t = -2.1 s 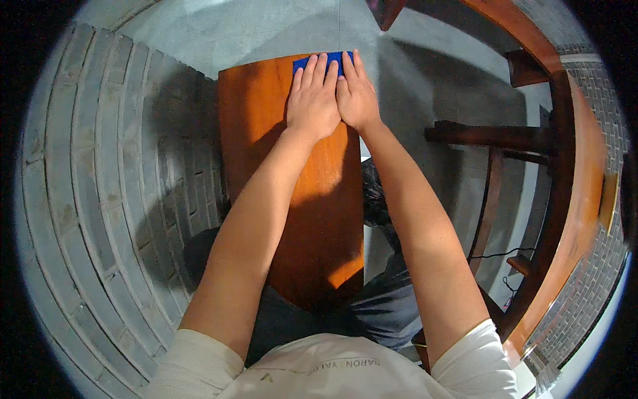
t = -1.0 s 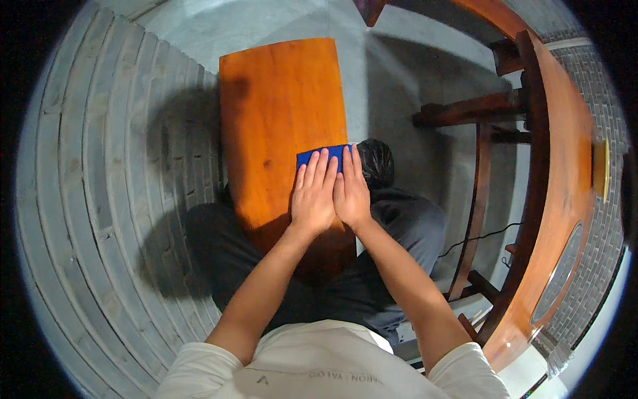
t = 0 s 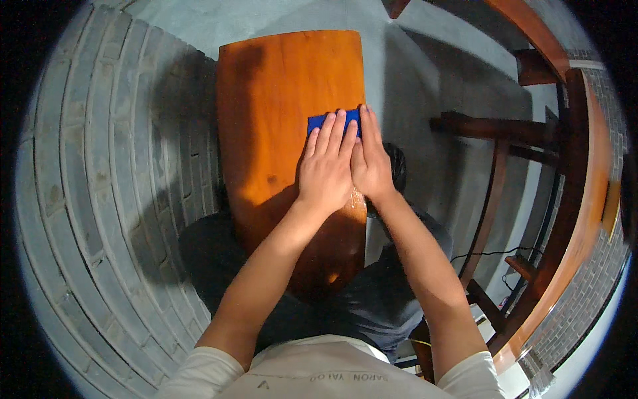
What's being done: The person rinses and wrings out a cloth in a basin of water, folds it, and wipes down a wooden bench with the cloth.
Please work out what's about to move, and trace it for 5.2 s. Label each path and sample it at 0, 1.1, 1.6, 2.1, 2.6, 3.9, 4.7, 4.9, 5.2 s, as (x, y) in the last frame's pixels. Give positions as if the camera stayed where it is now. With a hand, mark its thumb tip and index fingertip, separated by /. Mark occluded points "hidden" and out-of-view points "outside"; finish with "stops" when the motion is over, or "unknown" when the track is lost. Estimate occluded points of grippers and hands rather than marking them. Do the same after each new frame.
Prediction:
blue folded cloth: (337, 143) (339, 30) (308, 40) (275, 74) (284, 172) (289, 142) (290, 54) (294, 41) (293, 37)
left hand: (355, 162)/(355, 128) (341, 41)/(340, 15) (309, 51)/(308, 23) (283, 93)/(274, 62) (293, 188)/(282, 155) (295, 164)/(288, 129) (295, 72)/(287, 41) (288, 59)/(280, 28) (283, 55)/(278, 26)
right hand: (365, 144)/(371, 113) (345, 23)/(348, 14) (306, 31)/(314, 26) (281, 79)/(290, 52) (293, 179)/(298, 147) (299, 150)/(299, 117) (281, 58)/(286, 31) (283, 41)/(289, 19) (281, 36)/(287, 23)

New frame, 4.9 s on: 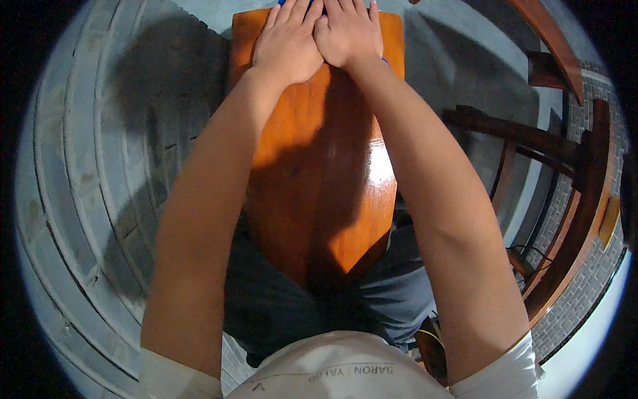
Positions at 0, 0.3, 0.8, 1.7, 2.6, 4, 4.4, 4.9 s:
blue folded cloth: (319, 20) (317, 15) (305, 77) (268, 237) (251, 199) (263, 40) (263, 36) (255, 83)
left hand: (311, 40)/(303, 4) (305, 35)/(299, 2) (310, 97)/(307, 58) (273, 249)/(261, 222) (279, 195)/(239, 175) (285, 27)/(237, 9) (284, 17)/(252, 9) (280, 79)/(251, 49)
right hand: (307, 19)/outside (304, 13)/outside (313, 82)/(323, 48) (272, 240)/(281, 212) (281, 186)/(279, 163) (309, 168)/(310, 147) stops

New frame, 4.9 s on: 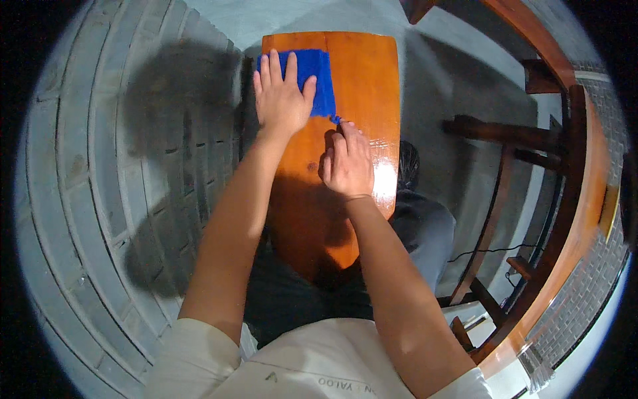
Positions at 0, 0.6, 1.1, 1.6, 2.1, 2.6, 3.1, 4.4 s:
blue folded cloth: (296, 83) (297, 166) (305, 204) (295, 154) (293, 82) (291, 46) (353, 53) (278, 68)
left hand: (317, 81)/(294, 56) (319, 173)/(297, 146) (322, 208)/(301, 182) (313, 157)/(287, 131) (307, 80)/(282, 56) (302, 41)/(284, 22) (376, 49)/(353, 25) (288, 75)/(271, 46)
right hand: (336, 156)/(339, 136) (341, 159)/(344, 142) (340, 158)/(345, 141) (333, 158)/(337, 143) (328, 159)/(333, 147) (324, 158)/(328, 143) (323, 159)/(330, 144) (281, 78)/(286, 53)

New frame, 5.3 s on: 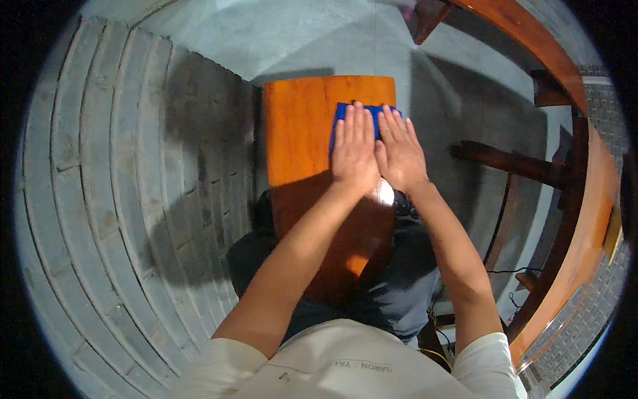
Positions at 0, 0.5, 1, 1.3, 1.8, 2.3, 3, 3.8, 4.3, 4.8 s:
blue folded cloth: (367, 134) (351, 155) (287, 168) (320, 181) (377, 198) (316, 213) (293, 210) (286, 131) (285, 93) (285, 97)
left hand: (382, 147)/(368, 113) (358, 172)/(348, 135) (297, 183)/(278, 151) (332, 193)/(316, 161) (400, 214)/(396, 183) (323, 213)/(310, 190) (290, 193)/(279, 198) (280, 105)/(273, 120) (281, 67)/(269, 83) (281, 78)/(271, 90)
right hand: (384, 146)/(387, 117) (358, 169)/(369, 138) (288, 183)/(298, 149) (324, 194)/(334, 161) (390, 216)/(405, 192) (307, 228)/(327, 202) (335, 207)/(342, 186) (331, 207)/(339, 184) (325, 207)/(335, 185) (326, 205)/(337, 183)

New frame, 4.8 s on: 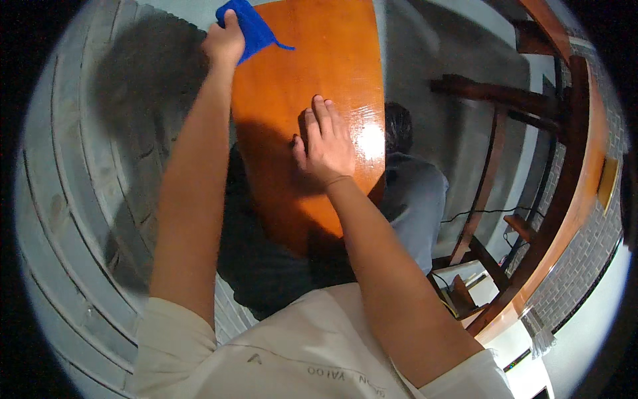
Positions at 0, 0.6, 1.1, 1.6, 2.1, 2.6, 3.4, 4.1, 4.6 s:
blue folded cloth: (243, 30) (260, 135) (262, 162) (259, 135) (249, 86) (243, 30) (253, 95) (267, 167) (241, 92)
left hand: (237, 7)/(227, 27) (251, 120)/(248, 126) (251, 151)/(241, 151) (246, 119)/(238, 121) (233, 68)/(231, 82) (231, 12)/(227, 30) (243, 80)/(240, 97) (255, 155)/(248, 156) (227, 75)/(230, 89)

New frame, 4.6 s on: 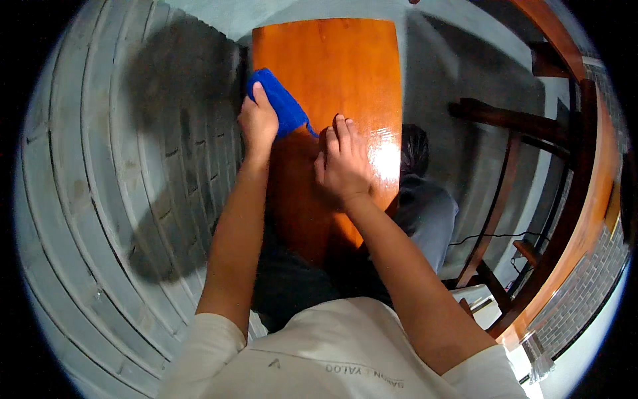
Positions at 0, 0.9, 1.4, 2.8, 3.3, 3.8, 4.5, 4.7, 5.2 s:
blue folded cloth: (275, 104) (279, 40) (289, 41) (387, 48) (354, 44) (290, 41) (291, 35) (317, 33) (358, 35)
left hand: (265, 86)/(264, 100) (285, 12)/(273, 23) (309, 13)/(294, 27) (415, 35)/(401, 37) (371, 24)/(354, 25) (307, 21)/(294, 34) (310, 10)/(293, 26) (339, 9)/(320, 23) (379, 14)/(357, 27)
right hand: (329, 158)/(337, 132) (327, 166)/(336, 139) (323, 167)/(334, 137) (329, 163)/(340, 137) (337, 163)/(346, 137) (328, 165)/(337, 139) (314, 163)/(325, 135) (310, 164)/(322, 135) (304, 167)/(314, 137)

